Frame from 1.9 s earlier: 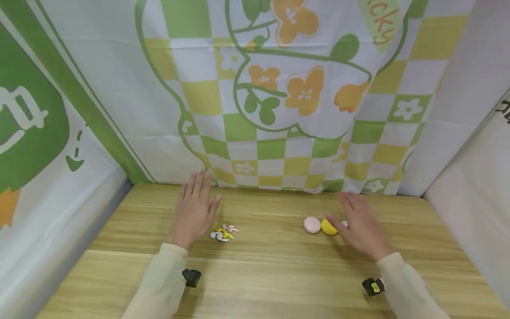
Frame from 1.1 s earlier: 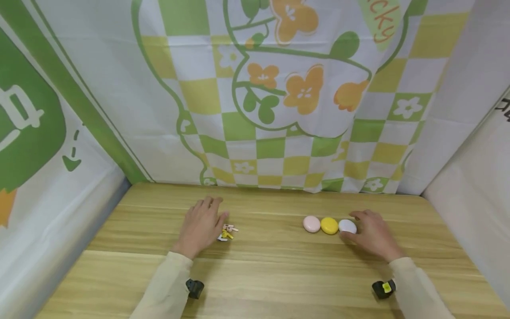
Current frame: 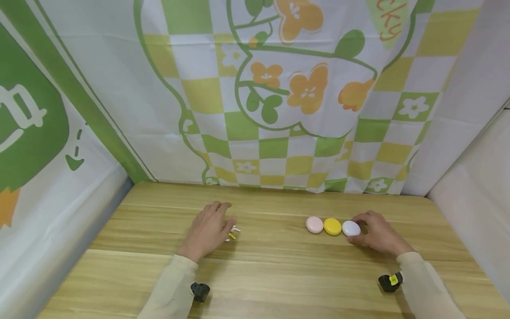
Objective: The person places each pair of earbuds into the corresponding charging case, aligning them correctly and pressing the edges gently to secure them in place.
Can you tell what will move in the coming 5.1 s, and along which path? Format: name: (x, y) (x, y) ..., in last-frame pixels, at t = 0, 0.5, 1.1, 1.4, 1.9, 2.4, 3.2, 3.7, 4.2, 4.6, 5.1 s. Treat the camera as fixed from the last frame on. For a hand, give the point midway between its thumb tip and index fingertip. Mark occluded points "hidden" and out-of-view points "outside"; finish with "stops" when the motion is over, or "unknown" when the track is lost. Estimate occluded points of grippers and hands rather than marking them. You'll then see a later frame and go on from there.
round white charging case: (351, 229) (350, 228) (320, 225) (304, 222) (294, 225) (293, 226) (288, 228) (286, 229) (287, 231) (291, 221) (288, 220)
left hand: (227, 211) (235, 211) (254, 211) (262, 212) (268, 213) (274, 218) (277, 223) (275, 224) (277, 226) (279, 224) (275, 219)
right hand: (339, 229) (337, 228) (311, 226) (296, 224) (287, 227) (284, 228) (281, 229) (284, 223) (284, 226) (289, 217) (286, 220)

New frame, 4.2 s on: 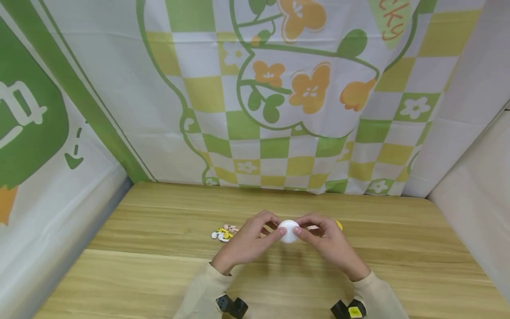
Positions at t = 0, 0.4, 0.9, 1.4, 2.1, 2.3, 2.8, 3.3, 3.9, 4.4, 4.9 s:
round white charging case: (288, 231) (293, 221) (290, 220) (290, 221) (288, 221) (288, 222) (288, 224) (288, 224) (286, 225) (286, 223) (292, 217)
left hand: (278, 226) (280, 224) (276, 219) (276, 219) (274, 220) (275, 221) (275, 221) (276, 218) (273, 216) (268, 210) (242, 203)

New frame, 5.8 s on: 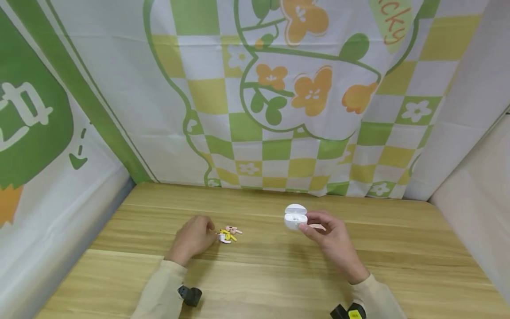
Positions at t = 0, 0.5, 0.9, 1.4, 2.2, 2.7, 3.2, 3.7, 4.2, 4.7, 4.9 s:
round white charging case: (296, 217) (294, 218) (294, 218) (293, 218) (293, 219) (293, 219) (291, 220) (289, 222) stops
white earbud: hidden (217, 235) (217, 235) (218, 224) (256, 214) (265, 214) (273, 213) (278, 216) (280, 219) stops
left hand: (210, 231) (210, 236) (209, 236) (210, 224) (248, 215) (257, 214) (265, 214) (270, 215) (273, 217) stops
right hand: (292, 220) (292, 221) (291, 221) (291, 221) (291, 222) (289, 222) (288, 223) (285, 225) stops

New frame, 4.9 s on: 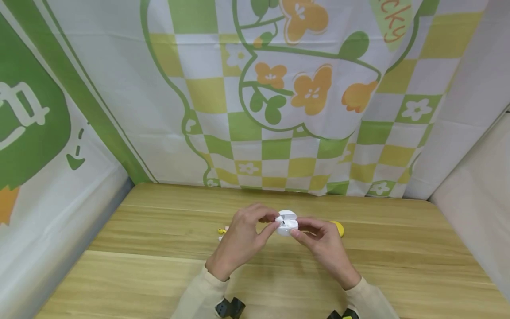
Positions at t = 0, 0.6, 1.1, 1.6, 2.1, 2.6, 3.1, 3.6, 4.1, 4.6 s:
round white charging case: (287, 223) (287, 224) (291, 219) (297, 214) (299, 212) (298, 214) (303, 214) (303, 216) (303, 218) (300, 220)
white earbud: (280, 220) (282, 220) (287, 217) (292, 213) (295, 211) (294, 212) (299, 211) (299, 215) (298, 216) (296, 218)
white earbud: (224, 240) (224, 240) (224, 240) (224, 240) (224, 240) (224, 240) (224, 242) (225, 241) (228, 235) (242, 229)
left hand: (272, 220) (273, 219) (261, 214) (231, 213) (224, 220) (217, 233) (216, 238) (216, 239) (219, 234) (231, 228)
right hand: (283, 225) (283, 224) (288, 221) (293, 217) (296, 215) (295, 216) (300, 216) (299, 219) (299, 221) (297, 222)

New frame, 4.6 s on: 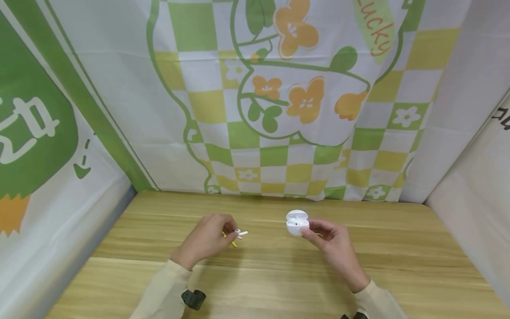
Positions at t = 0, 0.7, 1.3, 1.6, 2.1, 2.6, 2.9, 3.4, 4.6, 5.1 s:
white earbud: (293, 222) (291, 223) (290, 223) (289, 222) (287, 223) (284, 225) (282, 226) hidden hidden hidden
white earbud: (241, 233) (248, 228) (254, 219) (257, 216) (265, 215) (276, 217) (281, 217) (286, 218) stops
left hand: (232, 232) (240, 227) (247, 217) (250, 214) (258, 213) (268, 216) (274, 217) (279, 218) stops
right hand: (294, 226) (293, 226) (291, 226) (290, 226) (288, 226) (285, 226) stops

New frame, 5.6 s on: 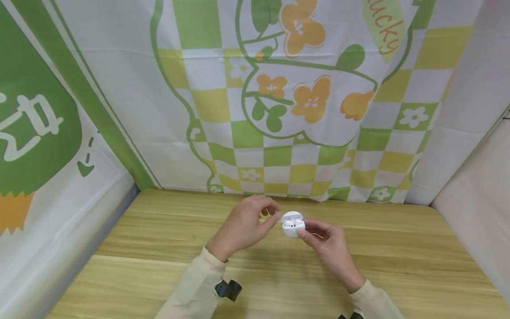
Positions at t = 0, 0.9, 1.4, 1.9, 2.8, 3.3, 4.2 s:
left hand: (273, 214) (275, 211) (276, 215) (278, 217) (280, 218) stops

